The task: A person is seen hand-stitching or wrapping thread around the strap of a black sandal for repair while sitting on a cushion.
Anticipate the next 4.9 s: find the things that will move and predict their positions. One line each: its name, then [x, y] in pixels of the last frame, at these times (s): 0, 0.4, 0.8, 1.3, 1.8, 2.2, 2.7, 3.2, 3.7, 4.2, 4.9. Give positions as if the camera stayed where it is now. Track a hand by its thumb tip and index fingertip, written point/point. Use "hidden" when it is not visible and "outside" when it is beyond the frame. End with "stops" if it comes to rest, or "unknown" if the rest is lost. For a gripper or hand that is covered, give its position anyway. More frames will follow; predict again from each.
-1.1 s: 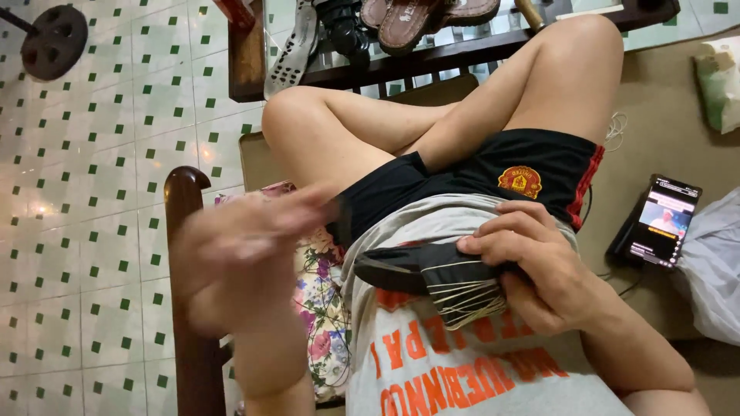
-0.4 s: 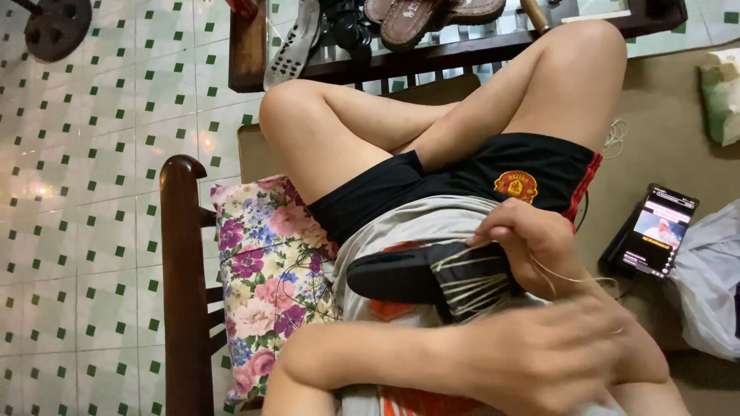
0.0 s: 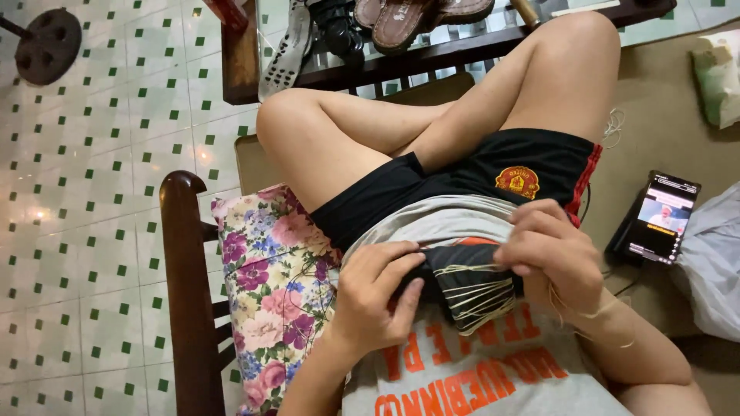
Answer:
black sandal: [460, 281] [461, 276] [460, 279] [464, 278] [476, 270] [479, 274] [490, 275] [479, 277] [478, 270] [456, 276] [452, 276]
needle with cream thread: [567, 303] [529, 295] [529, 300] [577, 306] [557, 234] [538, 204] [596, 200] [587, 205] [596, 213] [579, 220] [574, 223]
left hand: [416, 278]/[420, 258] [412, 267]/[421, 254] [409, 276]/[428, 258] [421, 277]/[446, 277] [423, 277]/[458, 275] [423, 280]/[456, 279] [425, 283]/[476, 286] [421, 280]/[465, 276] [425, 287]/[446, 282] [444, 315]/[449, 291] [457, 309]/[486, 275]
right hand: [517, 271]/[496, 259] [566, 390]/[544, 373] [572, 309]/[531, 311] [532, 259]/[503, 257] [596, 221]/[566, 214] [576, 202]/[557, 182] [547, 274]/[512, 230] [526, 257]/[520, 250] [536, 257]/[529, 259] [530, 270]/[526, 282] [513, 274]/[518, 276]

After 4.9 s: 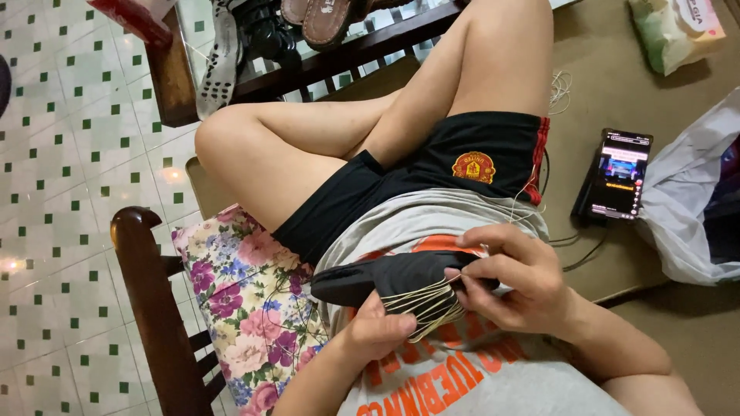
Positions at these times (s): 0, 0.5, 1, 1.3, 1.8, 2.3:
black sandal: [405, 284] [404, 282] [402, 279] [403, 275] [407, 266] [399, 266]
needle with cream thread: [515, 210] [520, 212] [522, 203] [383, 305] [258, 372] hidden
left hand: [413, 319]/[442, 273] [408, 324]/[451, 281] [435, 323]/[431, 312] [397, 328]/[384, 326] outside unknown
right hand: [463, 273]/[468, 275] [452, 290]/[448, 275] [461, 275]/[463, 280] [470, 272]/[466, 275] [469, 263]/[469, 269] [451, 251]/[441, 248]

